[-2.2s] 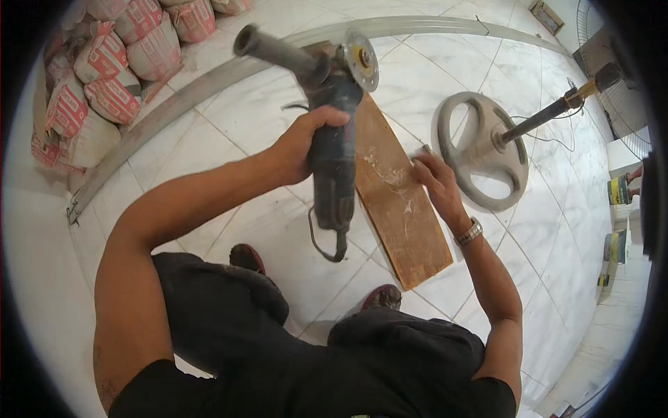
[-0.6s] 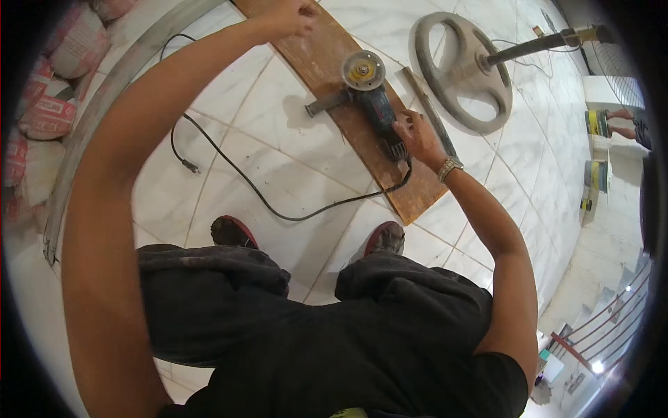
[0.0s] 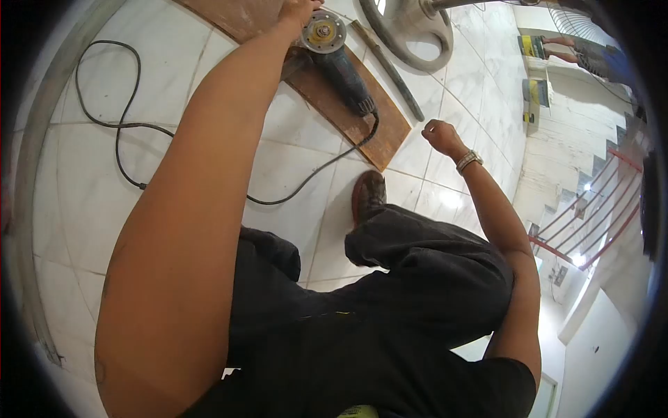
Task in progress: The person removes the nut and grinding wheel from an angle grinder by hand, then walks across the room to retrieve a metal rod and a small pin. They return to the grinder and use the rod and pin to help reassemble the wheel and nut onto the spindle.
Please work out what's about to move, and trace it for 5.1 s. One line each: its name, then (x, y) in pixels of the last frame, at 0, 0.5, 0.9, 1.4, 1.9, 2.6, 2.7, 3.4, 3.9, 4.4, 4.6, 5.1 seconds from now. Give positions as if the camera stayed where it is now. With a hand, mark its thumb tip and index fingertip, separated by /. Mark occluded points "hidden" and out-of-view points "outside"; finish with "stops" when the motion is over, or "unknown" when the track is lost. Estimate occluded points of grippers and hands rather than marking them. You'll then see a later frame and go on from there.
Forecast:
metal rod: (391, 69) (391, 69) (390, 67) (400, 57) (391, 33) (381, 28) (389, 20) stops
small metal pin: hidden hidden (329, 5) (329, 15) (325, 16) stops
left hand: (316, 3)/(320, 3) outside (335, 8)/(332, 9) (334, 18)/(334, 19) (328, 21)/(327, 21) stops
right hand: (424, 132)/(427, 132) (419, 92)/(421, 92) (397, 93)/(406, 88) (402, 76)/(405, 80) (393, 52)/(396, 57) (375, 35)/(379, 34) (375, 25)/(381, 27) (376, 26)/(381, 26) (377, 19)/(380, 16) (371, 26)/(375, 22) (374, 23)/(377, 21) (374, 20)/(378, 17)

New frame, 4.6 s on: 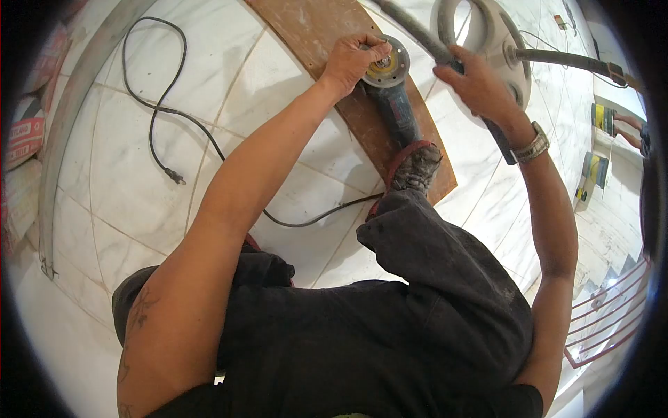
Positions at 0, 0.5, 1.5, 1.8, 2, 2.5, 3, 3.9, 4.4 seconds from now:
metal rod: (456, 69) (459, 65) (468, 55) (470, 54) (445, 68) (476, 60) (452, 77) (451, 72) (481, 58)
right hand: (441, 68)/(448, 64) (442, 63)/(449, 60) (450, 58)/(458, 56) (450, 57)/(459, 56) (442, 77)/(448, 67) (462, 60)/(469, 69) (441, 85)/(450, 93) (442, 74)/(450, 83) (459, 53)/(465, 64)

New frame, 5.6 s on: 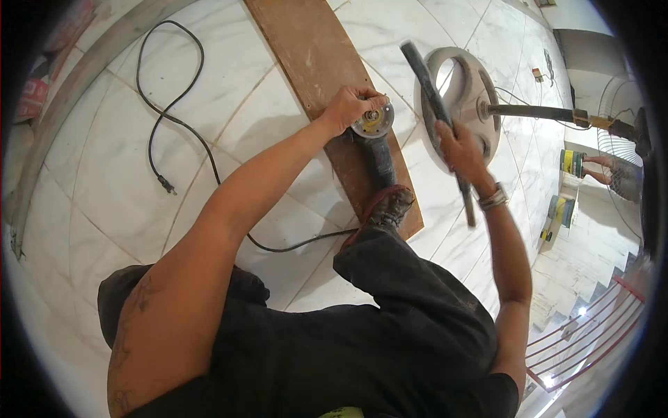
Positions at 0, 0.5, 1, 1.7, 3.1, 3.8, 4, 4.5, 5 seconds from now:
metal rod: (444, 123) (440, 144) (437, 145) (457, 137) (457, 136) (453, 136) (443, 139) (449, 141) (446, 148)
left hand: (386, 102)/(384, 103) (384, 100)/(384, 101) (383, 102)/(383, 103) (383, 102)/(382, 103) (382, 101)/(381, 105) (384, 102)/(381, 105) (380, 103)/(377, 104) (376, 98)/(378, 96) (374, 95)/(375, 93)
right hand: (440, 129)/(444, 140) (433, 150)/(437, 155) (427, 148)/(432, 152) (442, 129)/(446, 136) (442, 120)/(442, 116) (439, 122)/(441, 116) (432, 133)/(433, 133) (440, 133)/(439, 132) (437, 140)/(436, 137)

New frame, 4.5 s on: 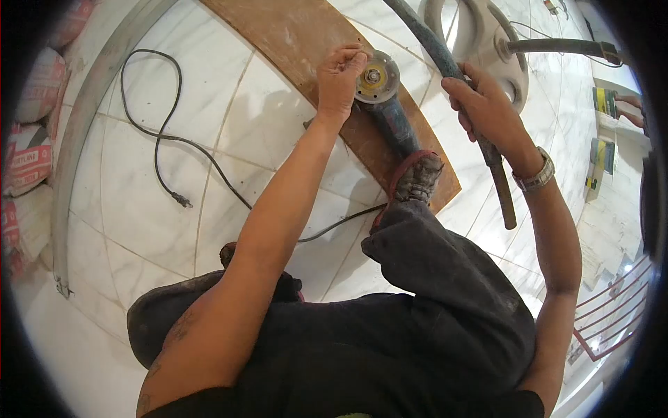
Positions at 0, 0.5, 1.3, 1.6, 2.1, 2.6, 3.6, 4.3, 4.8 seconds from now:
metal rod: (463, 92) (461, 101) (461, 100) (458, 98) (459, 96) (452, 74) (472, 58) (474, 60) (483, 49)
right hand: (448, 83)/(449, 82) (447, 93)/(448, 89) (444, 91)/(445, 87) (439, 92)/(439, 83) (438, 93)/(444, 80) (434, 67)/(437, 62) (449, 60)/(449, 53) (457, 64)/(464, 60) (468, 55)/(475, 58)

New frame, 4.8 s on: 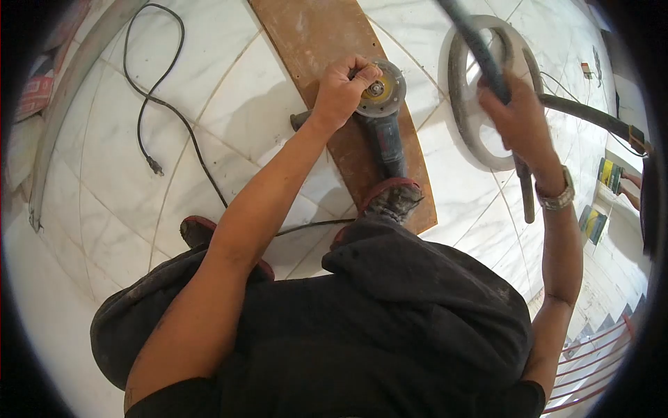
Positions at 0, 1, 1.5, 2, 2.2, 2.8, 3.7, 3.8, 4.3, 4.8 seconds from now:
metal rod: (503, 94) (467, 112) (467, 115) (468, 135) (480, 113) (452, 113) (458, 117) (465, 106) (478, 89) (456, 114)
small metal pin: (377, 67) (385, 57) (385, 57) (387, 59) stops
left hand: (377, 70)/(377, 75) (386, 65)/(386, 64) (387, 62)/(389, 65) (387, 64)/(389, 70) stops
right hand: (484, 96)/(491, 101) (450, 118)/(462, 127) (457, 109)/(466, 126) (453, 130)/(457, 133) (469, 115)/(464, 115) (446, 99)/(439, 109) (437, 100)/(448, 121) (447, 86)/(457, 110) (452, 67)/(459, 74) (434, 99)/(444, 118)

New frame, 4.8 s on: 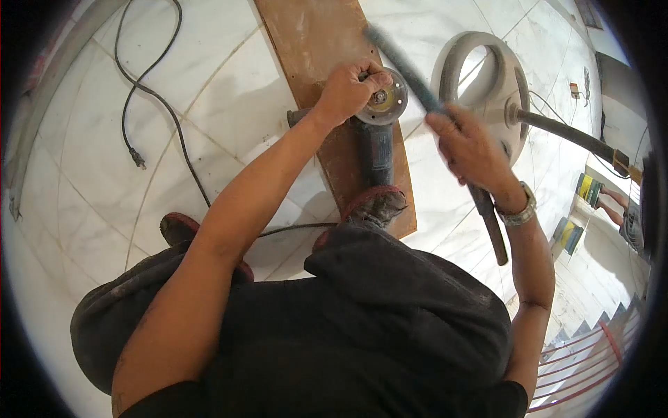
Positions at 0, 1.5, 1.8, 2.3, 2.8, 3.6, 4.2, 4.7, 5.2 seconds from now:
metal rod: (452, 132) (457, 139) (452, 144) (484, 118) (476, 123) (456, 147) (461, 138) (451, 154) (449, 154)
small metal pin: (386, 73) (388, 77) (387, 78) (383, 9) (384, 65) (395, 77) stops
left hand: (385, 78)/(385, 80) (388, 78)/(386, 82) (388, 79)/(386, 82) (385, 18)/(385, 22) (386, 63)/(388, 68) (396, 82)/(394, 86) stops
right hand: (434, 116)/(439, 134) (442, 117)/(448, 136) (432, 126)/(438, 143) (479, 97)/(466, 113) (470, 101)/(462, 119) (445, 124)/(443, 142) (455, 115)/(454, 135) (446, 131)/(431, 147) (444, 128)/(430, 141)

